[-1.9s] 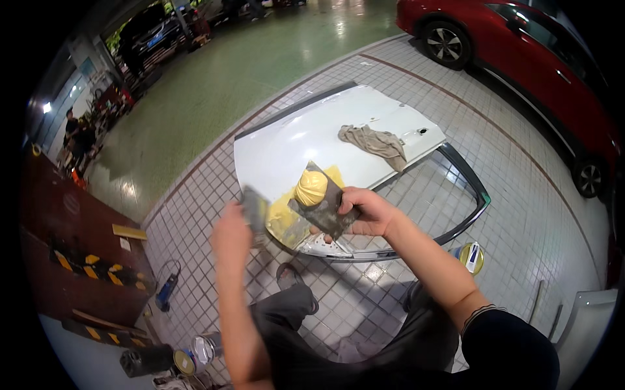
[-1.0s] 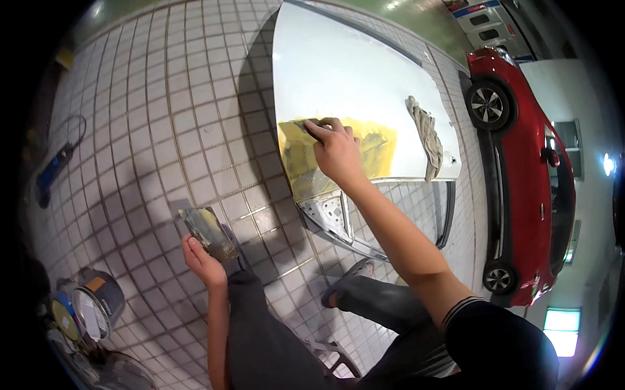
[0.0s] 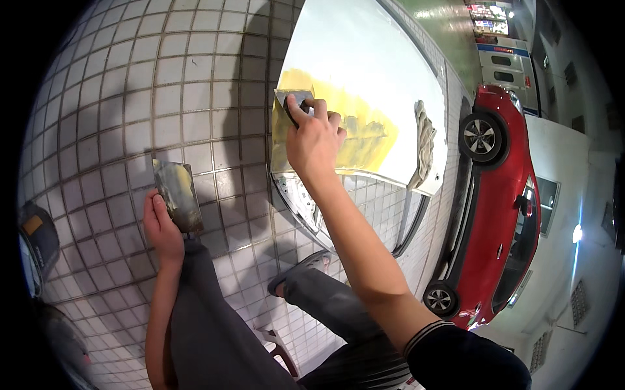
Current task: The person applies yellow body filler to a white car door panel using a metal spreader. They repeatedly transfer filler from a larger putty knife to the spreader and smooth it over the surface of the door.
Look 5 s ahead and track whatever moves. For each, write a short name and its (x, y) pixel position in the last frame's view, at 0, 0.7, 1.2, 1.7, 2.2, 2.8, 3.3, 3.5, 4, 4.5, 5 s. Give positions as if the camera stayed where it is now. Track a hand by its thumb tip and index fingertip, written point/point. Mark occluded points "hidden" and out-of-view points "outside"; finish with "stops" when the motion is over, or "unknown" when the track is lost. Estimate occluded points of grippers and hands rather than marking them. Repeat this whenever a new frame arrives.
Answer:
wide metal filler spreader: (294, 103) (290, 128) (292, 147) (290, 167) (333, 153) (237, 209) (273, 186) (270, 184) (269, 168) (270, 144) (311, 145)
stained metal putty knife: (178, 196) (184, 196) (184, 197) (184, 197) (204, 192) (205, 204) (186, 210) stops
left hand: (156, 198)/(166, 192) (163, 194)/(169, 190) (161, 196)/(169, 193) (161, 196)/(169, 191) (177, 186)/(184, 183) (170, 208)/(175, 199) (154, 216)/(163, 209) (155, 214)/(164, 208) (156, 214)/(167, 210) (157, 213)/(169, 209) (159, 213)/(170, 206)
right hand: (300, 128)/(294, 100) (297, 156)/(289, 126) (293, 176)/(290, 145) (290, 195)/(284, 166) (334, 177)/(330, 142) (267, 228)/(245, 209) (272, 199)/(281, 197) (270, 195)/(278, 198) (265, 178)/(273, 179) (265, 153)/(274, 155) (324, 164)/(332, 156)

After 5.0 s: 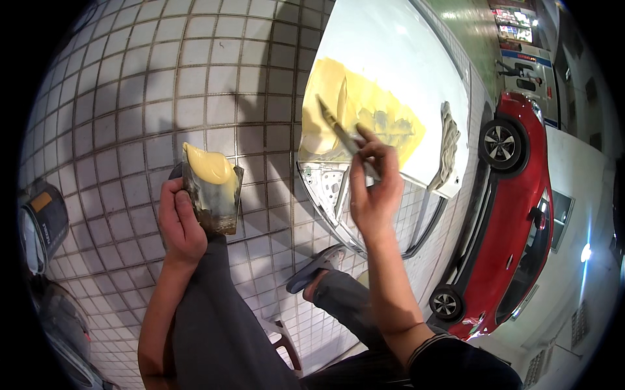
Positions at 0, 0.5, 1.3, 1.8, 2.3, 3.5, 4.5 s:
wide metal filler spreader: (344, 136) (364, 95) (371, 179) (340, 190) (383, 186) (373, 214) (337, 236)
stained metal putty knife: (211, 191) (222, 189) (240, 200) (320, 212) (332, 224) (321, 214) (320, 167)
left hand: (179, 195)/(191, 188) (190, 191)/(199, 183) (209, 196)/(215, 190) (302, 201)/(296, 196) (315, 210)/(312, 205) (302, 199)/(302, 199) (308, 162)/(303, 161)
right hand: (355, 157)/(365, 149) (367, 128)/(363, 101) (381, 198)/(384, 184) (345, 227)/(345, 206) (381, 208)/(384, 193) (369, 212)/(357, 221) (328, 230)/(319, 245)

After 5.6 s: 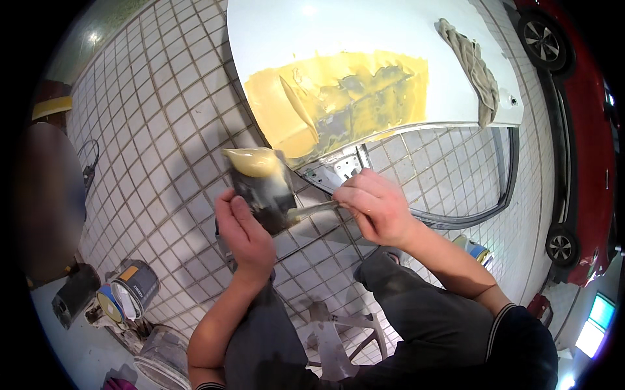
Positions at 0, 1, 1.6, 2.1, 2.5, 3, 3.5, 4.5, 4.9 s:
wide metal filler spreader: (314, 209) (346, 164) (324, 192) (319, 196) (341, 172) (359, 180) (366, 177) (341, 212) (363, 173)
stained metal putty knife: (261, 188) (220, 183) (228, 160) (229, 173) (258, 189) (278, 191) (279, 192) (320, 183) (280, 182)
left hand: (233, 200)/(241, 193) (199, 203)/(190, 186) (210, 175)/(211, 167) (209, 192)/(212, 183) (232, 194)/(239, 188) (254, 196)/(259, 190) (256, 196)/(258, 188) (289, 192)/(291, 181) (257, 192)/(256, 181)
right hand: (349, 204)/(338, 195) (358, 170)/(357, 165) (325, 211)/(327, 186) (336, 206)/(344, 196) (358, 184)/(358, 164) (367, 182)/(350, 164) (385, 164)/(353, 158) (330, 204)/(311, 196) (381, 158)/(355, 168)

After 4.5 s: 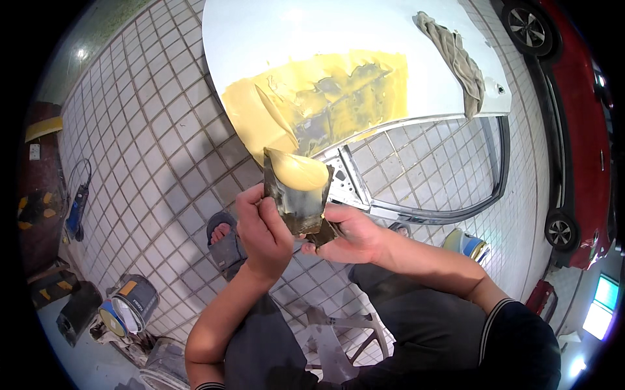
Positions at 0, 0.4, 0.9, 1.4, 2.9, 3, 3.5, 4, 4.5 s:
wide metal filler spreader: (323, 216) (343, 175) (338, 174) (318, 184) (232, 72) (231, 71) (235, 81) (248, 95) (264, 127)
stained metal putty knife: (297, 190) (258, 191) (265, 190) (284, 194) (211, 235) (213, 236) (214, 237) (233, 234) (235, 234)
left hand: (266, 201)/(269, 190) (236, 203)/(235, 192) (246, 200)/(243, 191) (278, 221)/(272, 207) (189, 238)/(201, 234) (190, 239)/(201, 235) (191, 239)/(201, 232) (211, 234)/(220, 230) (215, 233)/(222, 229)
right hand: (312, 209)/(293, 202) (360, 160)/(335, 171) (354, 172)/(331, 166) (325, 188)/(323, 180) (253, 61)/(242, 61) (252, 61)/(241, 61) (255, 76)/(245, 74) (268, 97)/(250, 93) (283, 132)/(265, 127)

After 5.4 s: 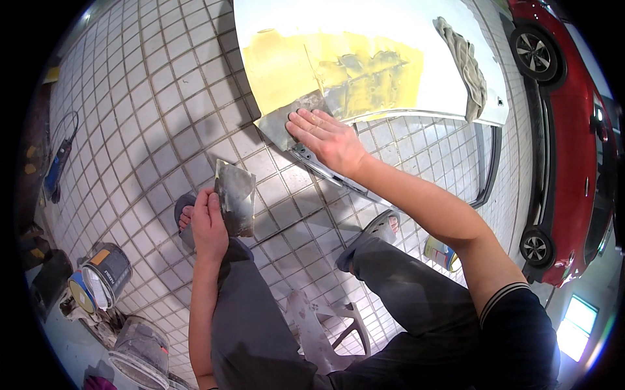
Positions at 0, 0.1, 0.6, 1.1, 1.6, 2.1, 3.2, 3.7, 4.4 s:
wide metal filler spreader: (292, 120) (295, 127) (310, 138) (294, 29) (297, 33) (309, 59) (326, 146) (270, 31) (275, 44)
right hand: (311, 142)/(293, 125) (312, 149)/(295, 132) (330, 141)/(313, 131) (325, 31)/(310, 24) (317, 37)/(302, 30) (329, 69)/(308, 59) (348, 149)/(332, 136) (299, 27)/(283, 23) (289, 52)/(277, 45)

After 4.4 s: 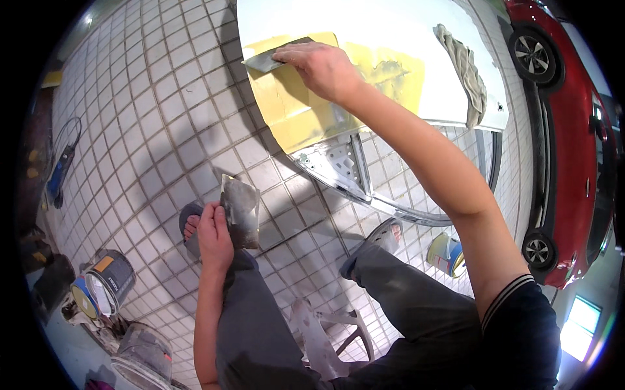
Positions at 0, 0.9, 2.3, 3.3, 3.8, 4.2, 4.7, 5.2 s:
wide metal filler spreader: (279, 56) (294, 119) (326, 29) (335, 96) (340, 125) (345, 144) (320, 28) (318, 56)
right hand: (293, 64)/(281, 56) (313, 135)/(295, 123) (346, 29)/(336, 23) (352, 107)/(338, 97) (357, 143)/(339, 129) (367, 149)/(354, 137) (344, 35)/(332, 26) (336, 66)/(321, 56)

